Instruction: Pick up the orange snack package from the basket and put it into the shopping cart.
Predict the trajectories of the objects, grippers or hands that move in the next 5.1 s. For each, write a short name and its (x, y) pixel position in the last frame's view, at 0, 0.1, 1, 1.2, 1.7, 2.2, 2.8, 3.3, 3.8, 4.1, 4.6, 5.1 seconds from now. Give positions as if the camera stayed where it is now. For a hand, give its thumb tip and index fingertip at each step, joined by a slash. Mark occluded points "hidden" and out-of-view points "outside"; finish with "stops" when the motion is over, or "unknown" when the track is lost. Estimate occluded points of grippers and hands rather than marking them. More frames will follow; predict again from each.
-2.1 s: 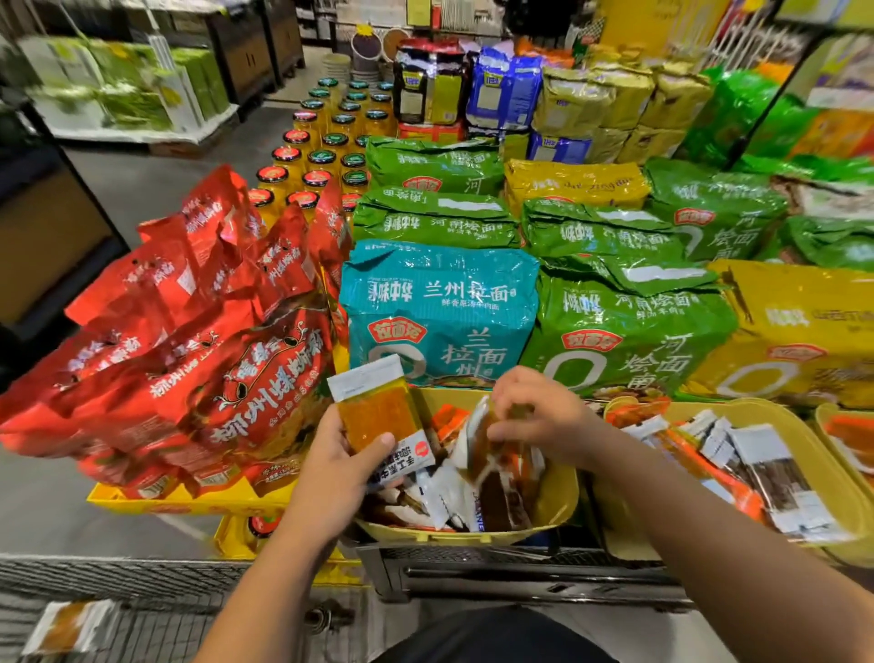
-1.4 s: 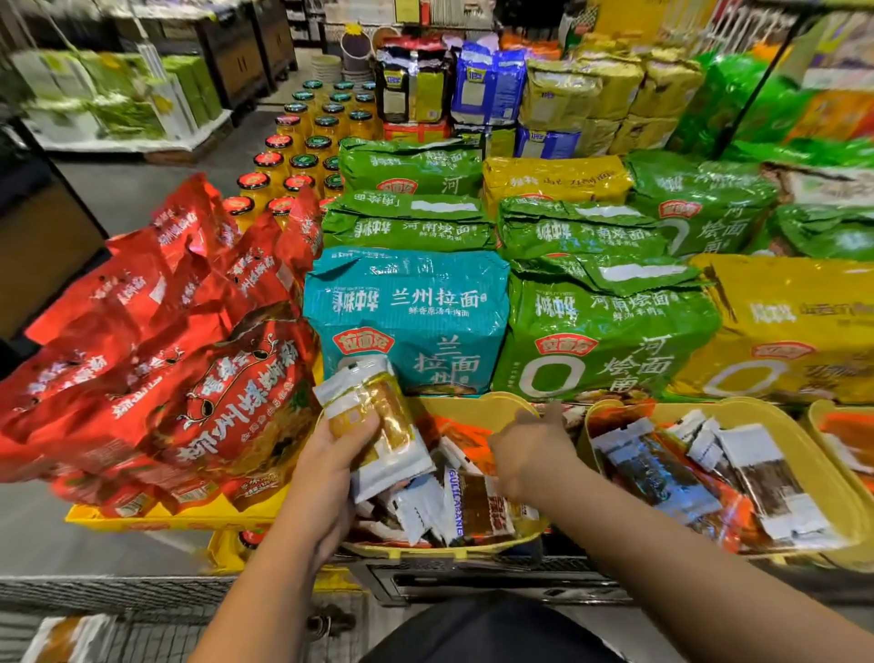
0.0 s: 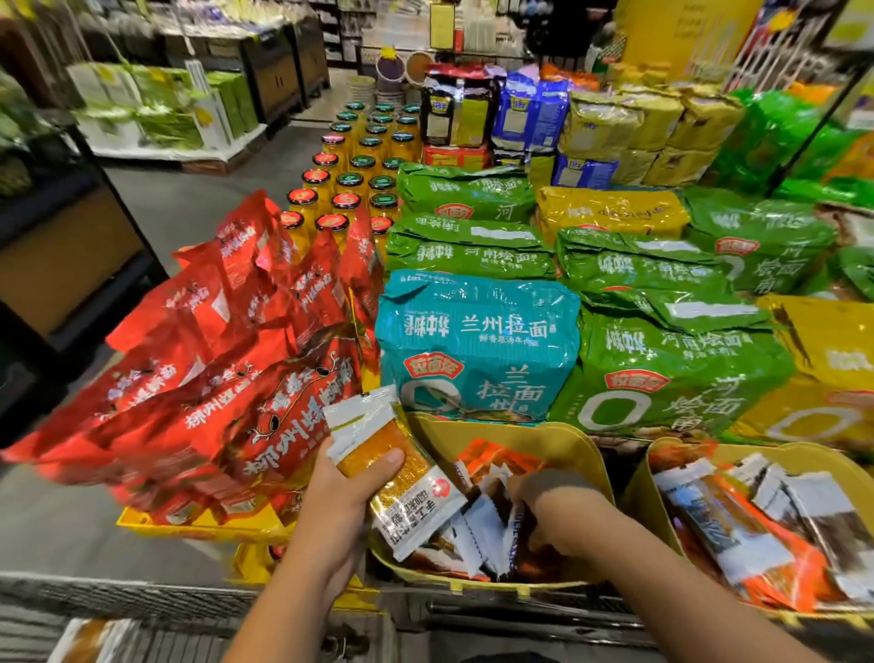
bunch of yellow-and-white snack packets: (393, 472) (394, 471) (400, 475) (409, 490) (398, 539) outside outside outside outside outside outside outside
bunch of brown stick snack packets: (512, 526) (511, 517) (515, 482) (517, 477) (466, 505) (492, 476) outside outside outside outside outside outside
left hand: (403, 461)/(376, 419) (404, 459)/(379, 418) (428, 464)/(378, 424) (440, 476)/(378, 439) (424, 517)/(358, 490) (376, 639)/(325, 606) outside outside outside outside outside outside
right hand: (541, 541)/(514, 496) (528, 521)/(500, 477) (517, 503)/(509, 470) (518, 486)/(508, 453) (471, 546)/(452, 472) (504, 482)/(460, 484) outside outside outside outside outside outside

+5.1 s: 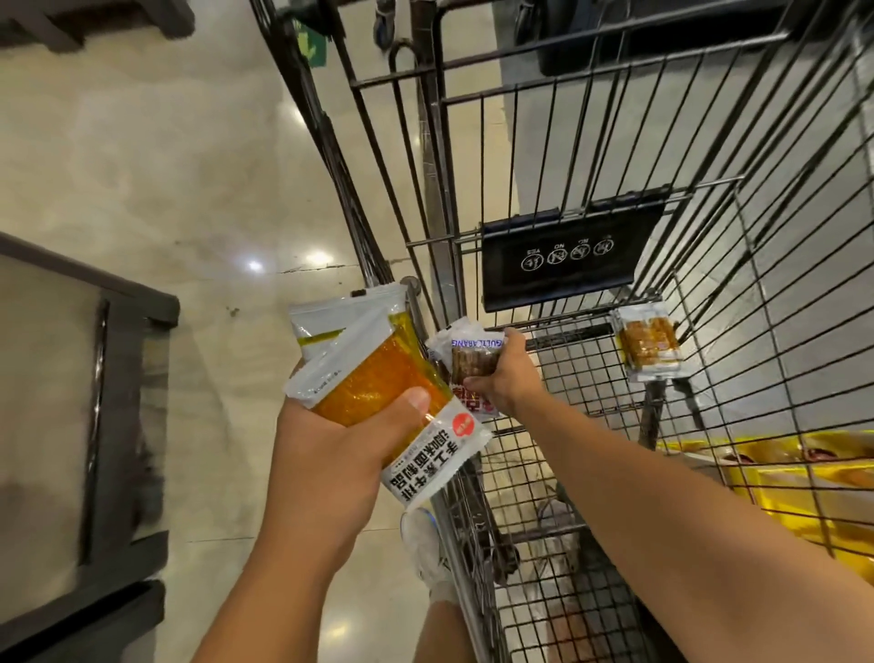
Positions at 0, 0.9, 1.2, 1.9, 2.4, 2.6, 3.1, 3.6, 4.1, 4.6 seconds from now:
bunch of yellow-and-white snack packets: (386, 396) (381, 393) (433, 408) (658, 378) (655, 341) (649, 328) (641, 317) (655, 315) (659, 321) (649, 337)
bunch of brown stick snack packets: (472, 364) (458, 375) stops
left hand: (426, 405)/(399, 351) (421, 401)/(390, 344) (501, 425)/(430, 344) (580, 350)/(563, 315) (433, 382)/(360, 293) (434, 378)/(363, 288) (401, 378)/(360, 358) (400, 380)/(349, 361) (400, 378)/(341, 321) (434, 375)/(354, 293)
right hand: (470, 386)/(492, 342) (500, 350)/(508, 330) (638, 416)/(625, 403) (676, 404)/(680, 384) (654, 358)/(674, 350) (659, 348)/(679, 311) (638, 346)/(632, 310) (648, 366)/(619, 311) (634, 367)/(619, 320) (642, 520)/(664, 463)

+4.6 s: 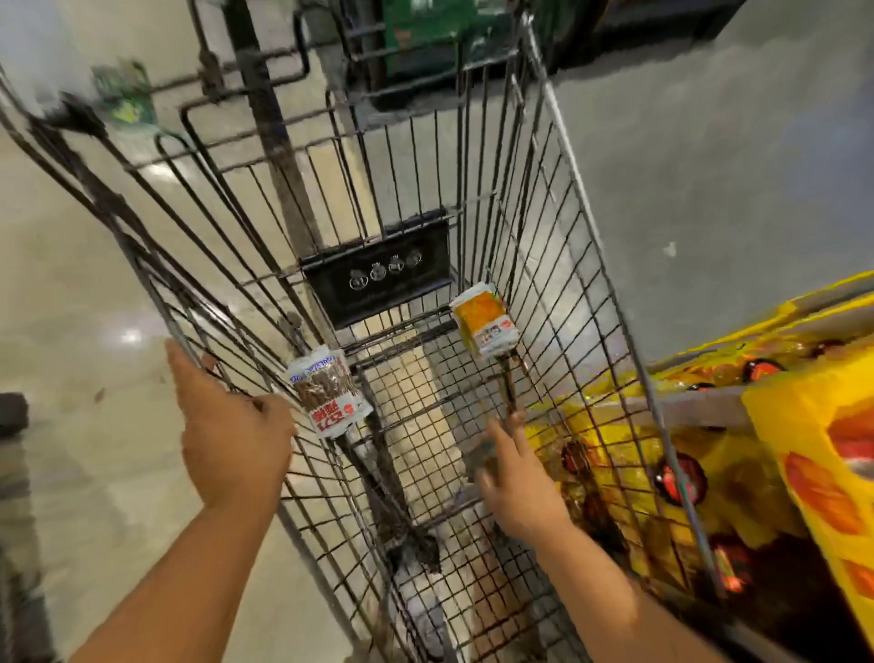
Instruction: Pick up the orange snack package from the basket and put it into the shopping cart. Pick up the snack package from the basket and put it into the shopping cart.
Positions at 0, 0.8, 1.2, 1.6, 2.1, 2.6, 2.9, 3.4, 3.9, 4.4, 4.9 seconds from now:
left hand: (263, 398)/(165, 347) outside/(618, 634) outside unknown
right hand: (477, 468)/(489, 419) outside unknown

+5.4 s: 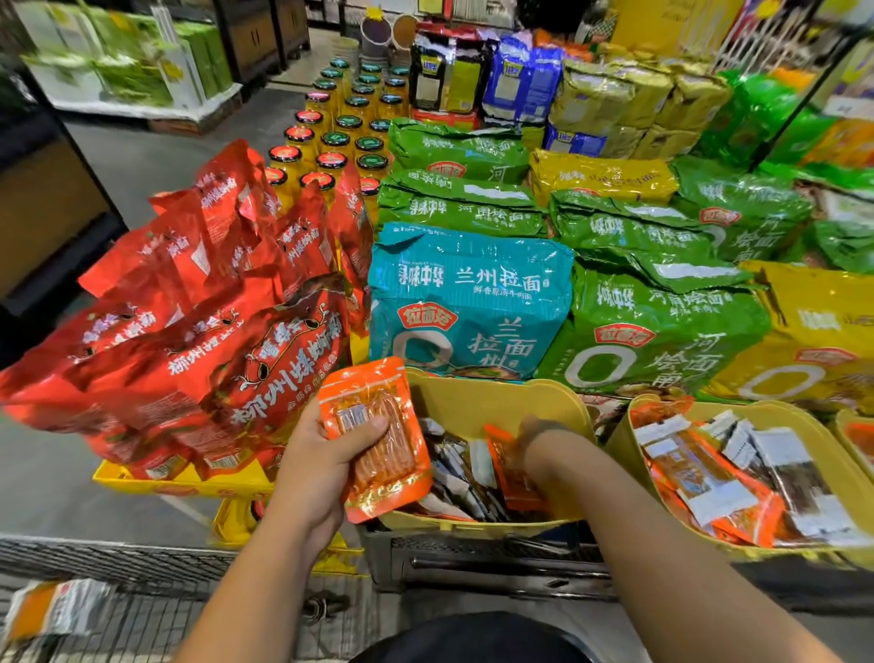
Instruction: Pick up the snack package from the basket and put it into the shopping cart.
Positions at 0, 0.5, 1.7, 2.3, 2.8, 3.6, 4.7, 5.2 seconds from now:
bunch of orange snack packets: (374, 439) (338, 436) (366, 418) (330, 412) (320, 429) (326, 484) outside outside
bunch of yellow-and-white snack packets: hidden hidden (494, 465) (509, 410) (441, 415) (523, 407) outside outside
left hand: (388, 426)/(366, 391) (335, 405)/(335, 392) (370, 405)/(352, 375) (334, 398)/(321, 367) (322, 416)/(308, 384) (328, 473)/(299, 438) outside outside
right hand: (505, 466)/(515, 433) (486, 486)/(511, 451) (511, 500)/(502, 454) (499, 411)/(486, 375) (440, 447)/(438, 423) (502, 402)/(502, 384) outside outside

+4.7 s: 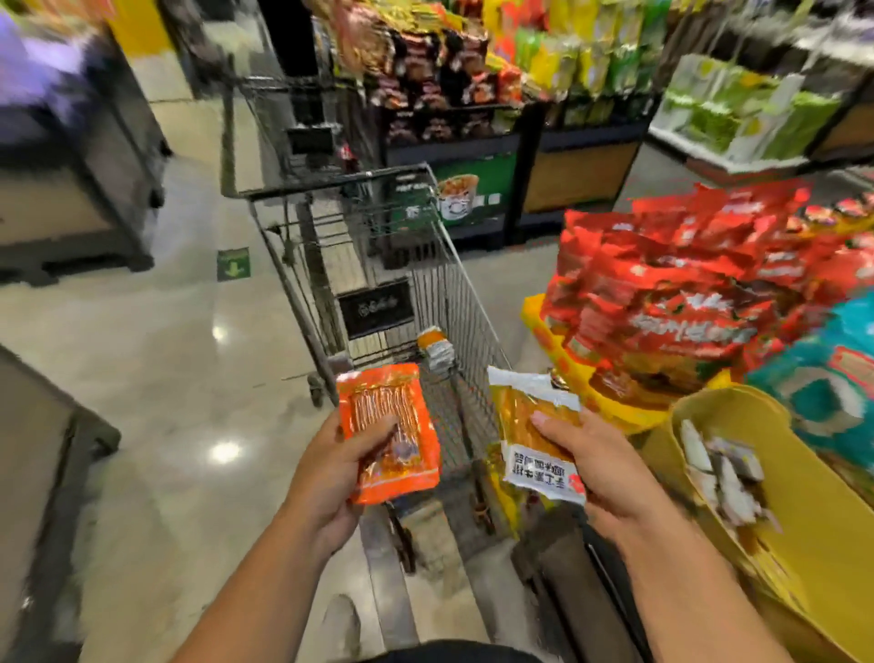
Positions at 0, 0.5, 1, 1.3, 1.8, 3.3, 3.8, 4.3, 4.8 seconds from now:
bunch of orange snack packets: (388, 432) (288, 360) (334, 335) (327, 321) (333, 314) (331, 322) stops
bunch of yellow-and-white snack packets: (538, 435) (427, 374) (453, 332) (442, 324) (433, 324) (422, 332) (426, 332) (426, 332) (430, 340)
left hand: (395, 422)/(389, 399) (300, 356)/(302, 346) (351, 328)/(342, 320) (342, 315)/(334, 307) (338, 315)/(326, 322) (335, 324)/(326, 320) (337, 323)/(327, 326) (336, 326)/(325, 324) (331, 332)/(321, 328)
right hand: (532, 418)/(524, 403) (402, 371)/(418, 357) (440, 330)/(440, 329) (431, 326)/(431, 323) (429, 326)/(436, 318) (409, 347)/(420, 326) (422, 346)/(412, 326) (419, 343)/(416, 324) (408, 356)/(414, 343)

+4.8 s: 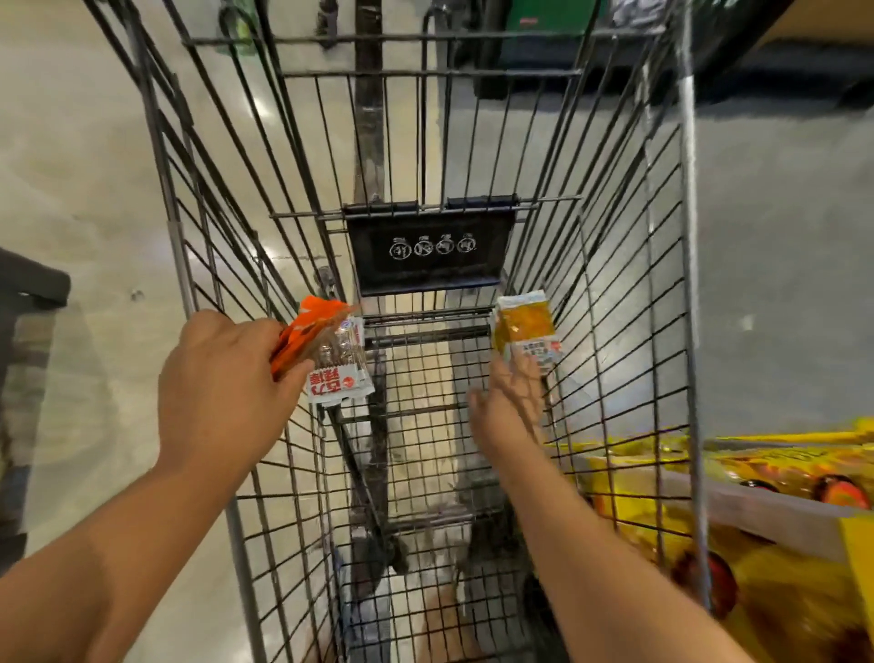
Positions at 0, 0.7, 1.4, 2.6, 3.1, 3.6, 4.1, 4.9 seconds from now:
bunch of orange snack packets: (306, 334) (319, 459) (445, 551) (376, 612) (380, 611) (380, 611) hidden hidden
left hand: (305, 367)/(271, 372) (339, 486)/(312, 418) (264, 520)/(257, 487) (264, 543)/(271, 523) (285, 580)/(256, 529) outside unknown
right hand: (476, 387)/(497, 351) (486, 510)/(471, 485) (443, 559)/(443, 550) (387, 615)/(366, 542) outside unknown

